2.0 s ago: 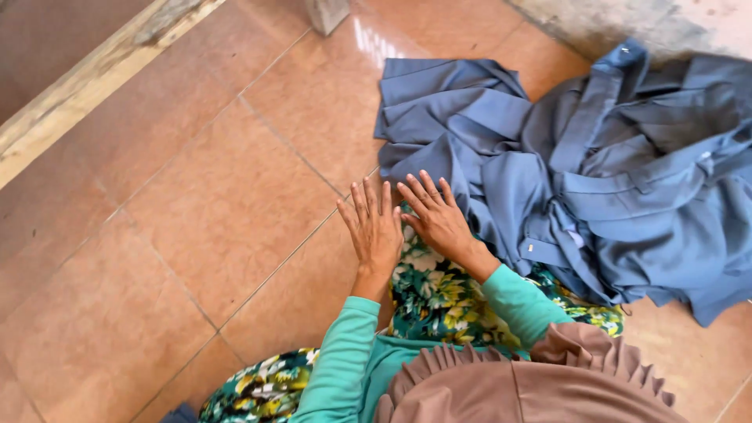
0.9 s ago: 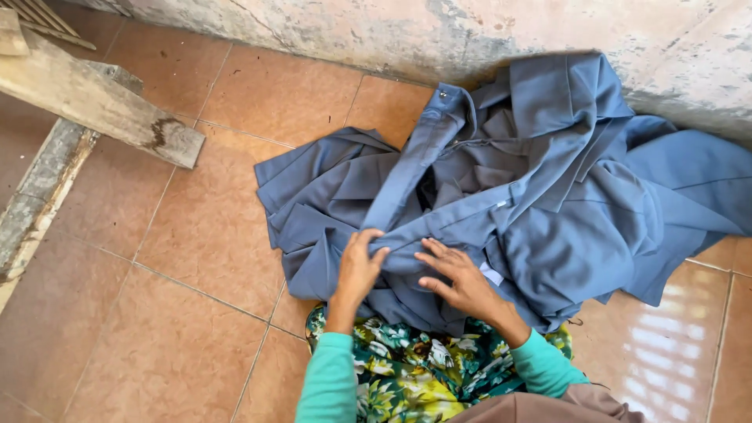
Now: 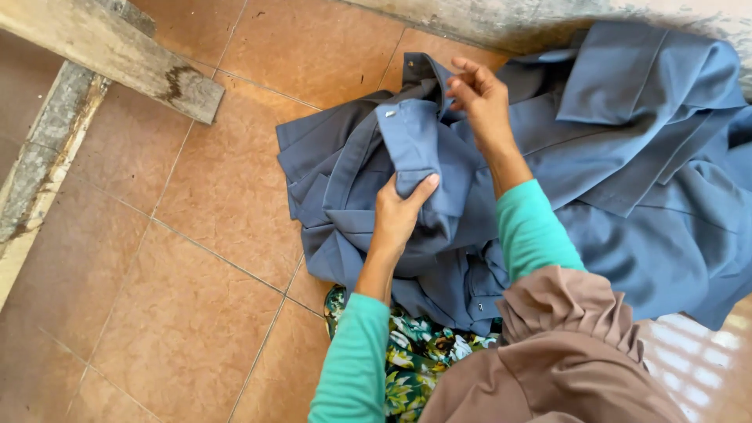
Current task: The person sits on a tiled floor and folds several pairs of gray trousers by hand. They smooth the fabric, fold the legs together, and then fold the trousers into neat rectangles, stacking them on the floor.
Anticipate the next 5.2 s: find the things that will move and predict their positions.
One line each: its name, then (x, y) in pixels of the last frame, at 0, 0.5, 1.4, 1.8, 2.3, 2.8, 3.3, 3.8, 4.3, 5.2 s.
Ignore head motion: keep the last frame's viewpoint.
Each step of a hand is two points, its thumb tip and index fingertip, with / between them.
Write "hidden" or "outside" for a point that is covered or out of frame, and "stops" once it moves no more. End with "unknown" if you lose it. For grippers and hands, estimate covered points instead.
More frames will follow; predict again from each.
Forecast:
blue-gray trousers: (564, 141) (512, 158) (473, 178) (481, 168) (493, 167) (485, 166) (488, 179) (478, 185) (489, 172) (424, 136)
left hand: (434, 178)/(428, 176) (351, 296)/(365, 291) (318, 331)/(280, 271) (309, 295)/(300, 269) (316, 251)/(285, 212) (265, 283)/(260, 274) (308, 311)/(311, 297) (321, 323)/(297, 269) (391, 295)/(354, 247) (194, 229)/(191, 204)
right hand: (453, 83)/(454, 62) (370, 155)/(385, 152) (328, 262)/(331, 278) (349, 266)/(334, 276) (379, 280)/(366, 283) (410, 171)/(396, 161) (436, 187)/(431, 188) (440, 183)/(448, 167) (476, 153)/(494, 148) (359, 106)/(366, 102)

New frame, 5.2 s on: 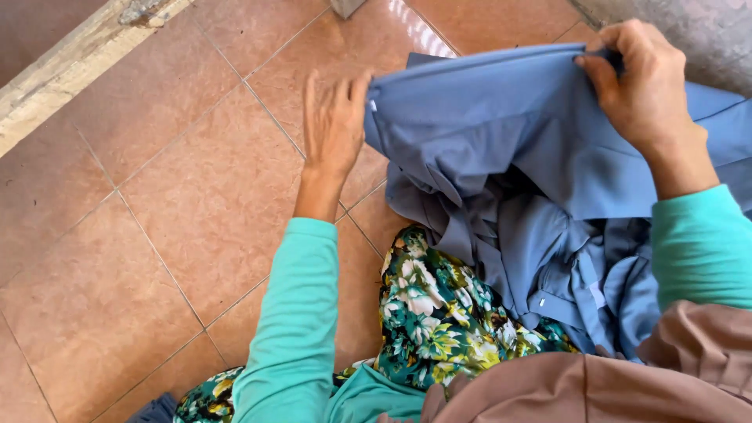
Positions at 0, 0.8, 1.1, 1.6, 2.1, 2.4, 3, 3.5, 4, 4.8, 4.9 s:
blue-gray trousers: (576, 123) (416, 152) (375, 174) (326, 206) (264, 230) (275, 227) (289, 225) (287, 225) (263, 237) (222, 283) (225, 271)
left hand: (354, 98)/(369, 72) (247, 238)/(254, 231) (231, 280)/(237, 280) (172, 337)/(177, 338) (255, 303)/(256, 300) (275, 310)/(277, 295) (275, 306)/(278, 308) (254, 310)/(287, 322) (218, 273)/(246, 260) (176, 337)/(198, 339) (186, 327)/(212, 315)
right hand: (585, 56)/(601, 54) (373, 182)/(368, 183) (341, 254)/(339, 254) (285, 293)/(279, 295) (274, 240)/(281, 251) (255, 231)/(256, 235) (316, 275)/(319, 263) (325, 245)/(332, 241) (308, 262)/(315, 261) (313, 320)/(306, 317) (323, 265)/(315, 263)

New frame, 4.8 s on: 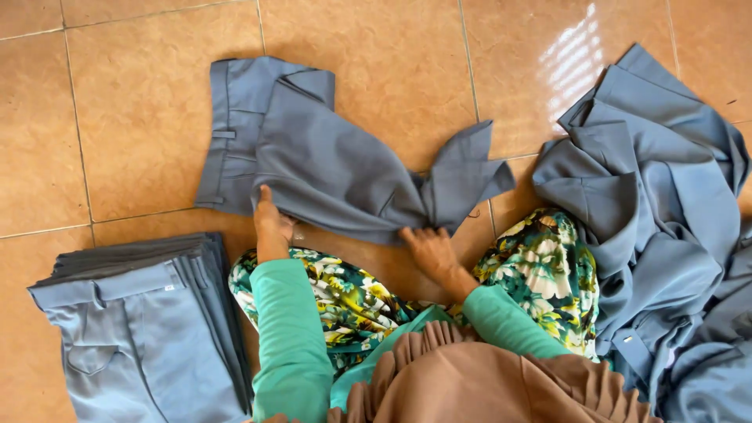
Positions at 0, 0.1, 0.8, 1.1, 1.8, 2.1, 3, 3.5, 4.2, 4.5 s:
blue-gray trousers: (335, 159) (351, 149) (324, 146) (300, 195) (333, 142) (337, 148) (352, 139) (336, 150) (363, 141) (379, 144)
left hand: (260, 185)/(267, 197) (283, 181)/(303, 183) (134, 161)/(142, 141) (200, 178)/(212, 175) (184, 177)/(203, 182) (241, 192)/(242, 213) (271, 150)/(281, 138) (290, 176)/(288, 192) (341, 179)/(344, 199) (395, 193)/(399, 195)
right hand: (412, 241)/(406, 234) (450, 197)/(445, 190) (444, 224)/(432, 214) (436, 226)/(435, 225) (459, 200)/(445, 195) (505, 170)/(507, 159) (505, 130)/(508, 98) (484, 185)/(489, 176) (519, 131)/(540, 111) (553, 147)/(577, 131)

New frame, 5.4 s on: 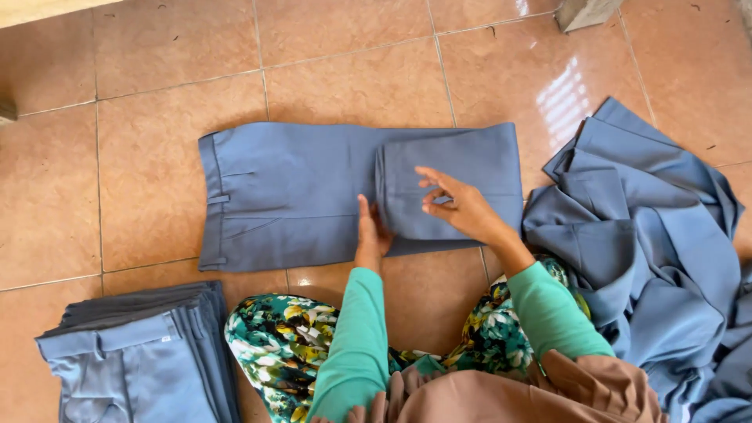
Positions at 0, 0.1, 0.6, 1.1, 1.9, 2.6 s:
blue-gray trousers: (364, 192) (359, 193) (362, 192) (447, 186) (398, 197) (349, 242)
left hand: (360, 188)/(382, 194) (368, 192)/(371, 195) (363, 222)/(354, 199) (472, 234)/(468, 215) (344, 246)/(319, 235) (310, 278)/(314, 257)
right hand: (426, 210)/(421, 170) (449, 196)/(445, 168) (496, 199)/(509, 187) (529, 157)/(531, 137) (428, 278)/(429, 237) (430, 279)/(413, 261)

